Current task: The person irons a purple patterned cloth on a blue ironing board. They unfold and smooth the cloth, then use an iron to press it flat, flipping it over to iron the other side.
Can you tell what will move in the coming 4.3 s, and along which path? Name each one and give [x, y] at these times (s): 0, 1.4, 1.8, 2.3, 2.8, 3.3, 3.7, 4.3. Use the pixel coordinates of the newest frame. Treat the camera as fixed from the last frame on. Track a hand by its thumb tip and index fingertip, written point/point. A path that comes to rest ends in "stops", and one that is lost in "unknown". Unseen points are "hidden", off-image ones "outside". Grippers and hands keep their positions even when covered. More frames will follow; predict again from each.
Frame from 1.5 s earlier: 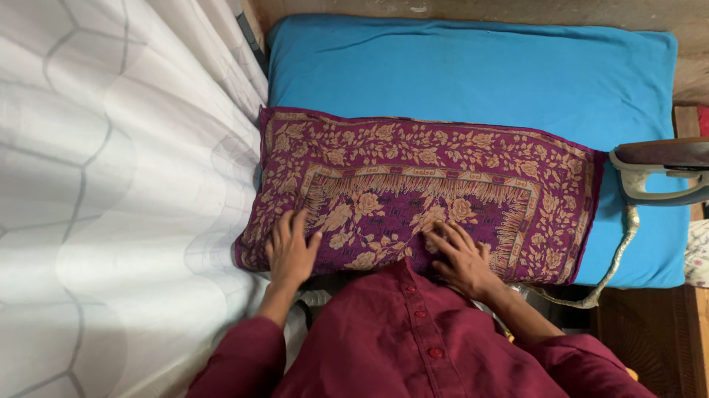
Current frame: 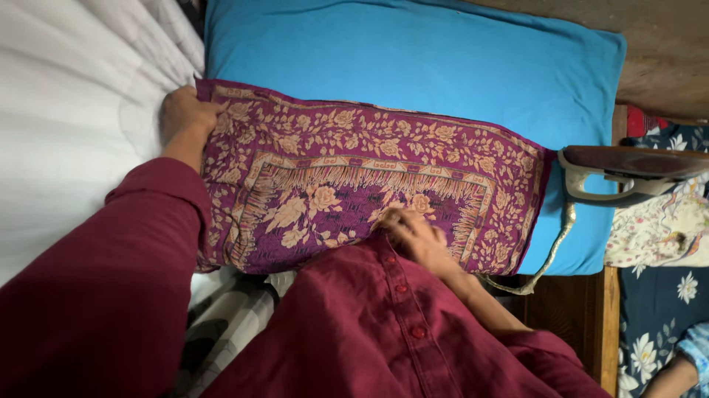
purple floral patterned cloth: [368, 186] [375, 175] [368, 177] [372, 179] [361, 184] [379, 170] stops
white and blue electric iron: [631, 174] [631, 174] [631, 174] [631, 174] [631, 174] [631, 174] [686, 162] [588, 210]
left hand: [223, 108]/[208, 108] [188, 227]/[185, 227] [179, 238]/[173, 237] [244, 218]/[238, 192] [164, 203]/[151, 203] [268, 216]/[253, 190] [278, 216]/[265, 186] [297, 221]/[283, 189]
right hand: [394, 250]/[383, 221] [426, 228]/[437, 203] [445, 244]/[464, 216] [454, 256]/[469, 222] [482, 248]/[506, 221] [581, 204]/[618, 209] [620, 183]/[636, 176] [512, 200]/[508, 208]

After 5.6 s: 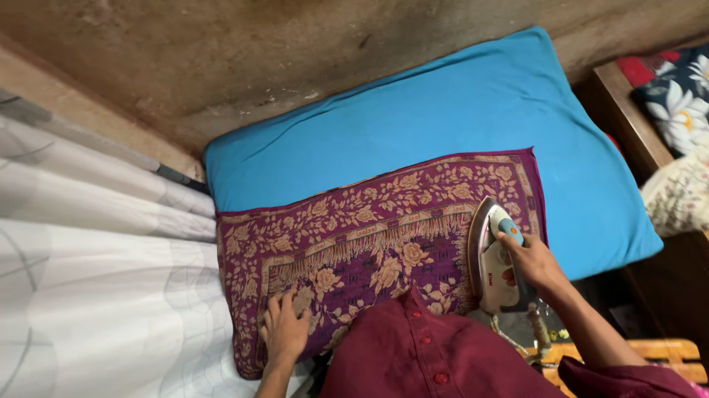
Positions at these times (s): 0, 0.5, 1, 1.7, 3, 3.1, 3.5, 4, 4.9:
white and blue electric iron: [501, 258] [499, 235] [505, 220] [501, 224] [525, 242] [529, 234] [530, 213] [510, 249] [509, 218]
left hand: [308, 311]/[291, 290] [319, 297]/[302, 268] [293, 304]/[274, 283] [283, 287]/[251, 280] [294, 295]/[256, 290] [294, 295]/[257, 291] [294, 293]/[254, 291] [293, 295]/[252, 290] [350, 270]/[314, 247]
right hand: [501, 236]/[505, 246] [505, 206]/[508, 227] [512, 189]/[512, 205] [509, 191]/[513, 208] [534, 207]/[536, 236] [539, 196]/[541, 228] [540, 173]/[540, 200] [517, 215]/[517, 236] [510, 189]/[514, 201]

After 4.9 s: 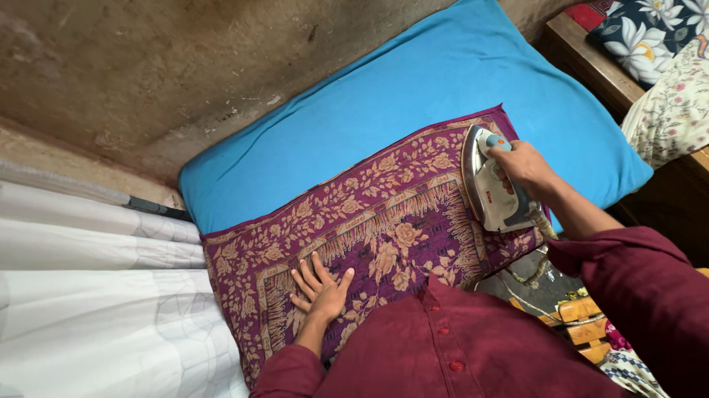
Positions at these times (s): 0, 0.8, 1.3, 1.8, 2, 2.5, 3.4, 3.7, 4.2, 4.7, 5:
white and blue electric iron: [497, 181] [472, 216] [461, 186] [464, 202] [467, 218] [467, 190] [471, 223] [496, 226] [503, 186] [499, 208] [499, 219]
left hand: [352, 270]/[312, 256] [342, 268]/[306, 254] [345, 270]/[304, 257] [352, 272]/[303, 256] [362, 287]/[306, 255] [365, 300]/[302, 261] stops
right hand: [490, 152]/[498, 163] [461, 190]/[471, 190] [448, 154]/[464, 180] [445, 182]/[459, 185] [450, 203]/[466, 201] [459, 162]/[471, 177] [459, 210]/[477, 215] [483, 205]/[501, 214] [497, 155]/[512, 176] [492, 181]/[502, 199] [495, 195]/[501, 209]

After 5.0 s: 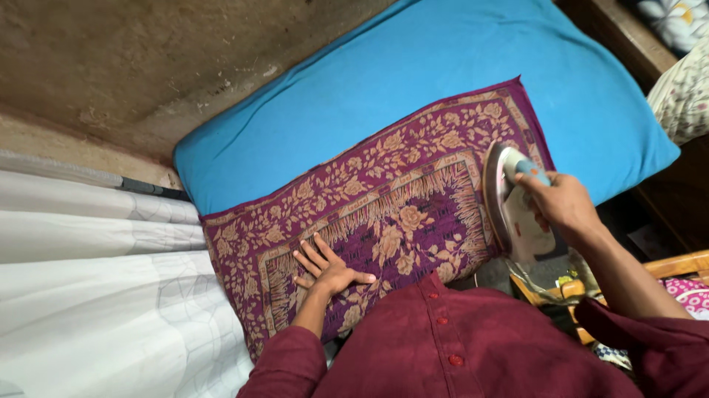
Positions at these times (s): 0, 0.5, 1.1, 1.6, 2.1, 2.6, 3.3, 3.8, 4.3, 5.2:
white and blue electric iron: [523, 203] [527, 157] [500, 155] [474, 176] [435, 177] [408, 188] [496, 210] [543, 176] [439, 222] [439, 214]
left hand: [376, 278]/[311, 239] [374, 284]/[308, 244] [377, 284]/[312, 244] [380, 284]/[315, 245] [295, 246]/[277, 228] [278, 232]/[259, 209] [278, 233]/[262, 209] [281, 231]/[262, 208] [281, 232]/[261, 207] [258, 200]/[246, 175]
right hand: [521, 178]/[526, 194] [535, 119]/[533, 135] [503, 117]/[504, 138] [465, 159]/[470, 169] [430, 155]/[435, 165] [397, 174]/[401, 176] [490, 193]/[507, 184] [536, 150]/[559, 161] [425, 207]/[442, 212] [432, 191]/[450, 192]

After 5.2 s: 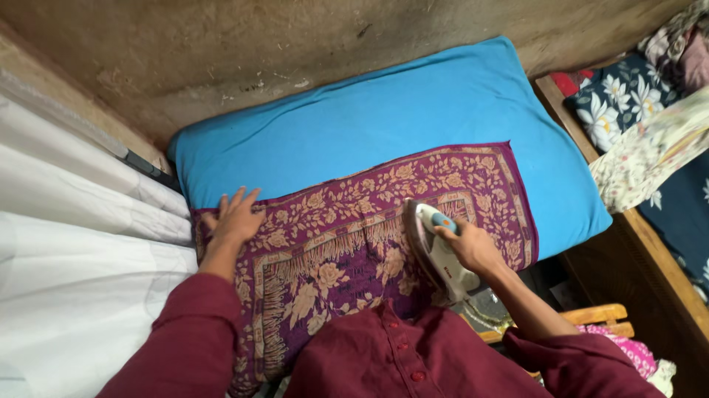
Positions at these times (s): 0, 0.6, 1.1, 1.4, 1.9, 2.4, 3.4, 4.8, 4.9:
white and blue electric iron: [442, 250] [477, 207] [405, 254] [386, 237] [437, 240] [508, 190] [409, 282] [352, 271] [360, 275]
left hand: [265, 214]/[255, 187] [295, 280]/[267, 252] [309, 257]/[291, 235] [303, 236]/[293, 214] [301, 236]/[287, 213] [343, 296]/[317, 275] [257, 293]/[251, 293] [253, 265]/[228, 255] [253, 262]/[232, 250]
right hand: [440, 228]/[452, 231] [478, 177]/[489, 194] [392, 241]/[403, 231] [375, 219]/[393, 216] [427, 226]/[438, 216] [504, 164]/[520, 171] [398, 286]/[407, 266] [338, 270]/[353, 258] [346, 275]/[362, 264]

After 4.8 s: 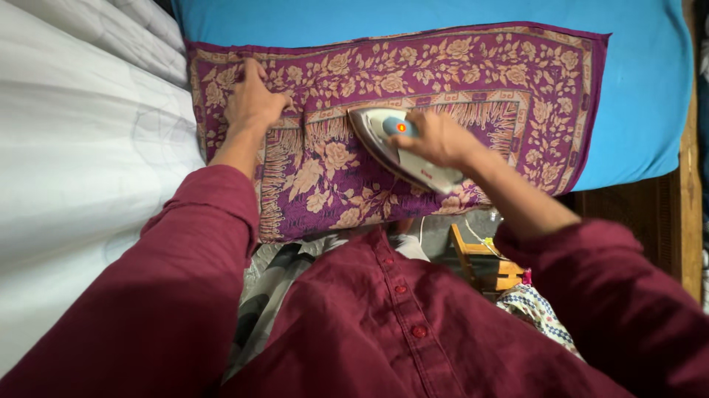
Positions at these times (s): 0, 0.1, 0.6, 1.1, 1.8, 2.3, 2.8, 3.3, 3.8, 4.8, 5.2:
purple floral patterned cloth: [390, 128] [390, 128] [390, 128] [390, 128] [390, 128] [390, 128] [418, 165] [430, 167] [424, 163] [429, 167] [431, 159]
white and blue electric iron: [404, 148] [413, 155] [428, 152] [431, 132] [444, 130] [446, 142] [422, 191] [404, 187] [406, 205] [402, 172] [398, 141]
left hand: [289, 100]/[261, 75] [289, 95]/[268, 72] [283, 96]/[265, 67] [292, 95]/[271, 66] [311, 231]/[293, 197] [266, 199]/[251, 199] [267, 199]/[257, 201] [281, 153]/[255, 133] [263, 113]/[244, 83] [244, 114]/[224, 105] [278, 134]/[263, 155]
right hand: [392, 140]/[408, 134] [400, 149]/[417, 145] [418, 142]/[436, 139] [431, 109]/[442, 114] [433, 114]/[444, 115] [444, 138]/[454, 131] [419, 193]/[426, 169] [393, 181]/[407, 170] [406, 214]/[410, 195] [396, 160]/[405, 146] [387, 126]/[401, 110]

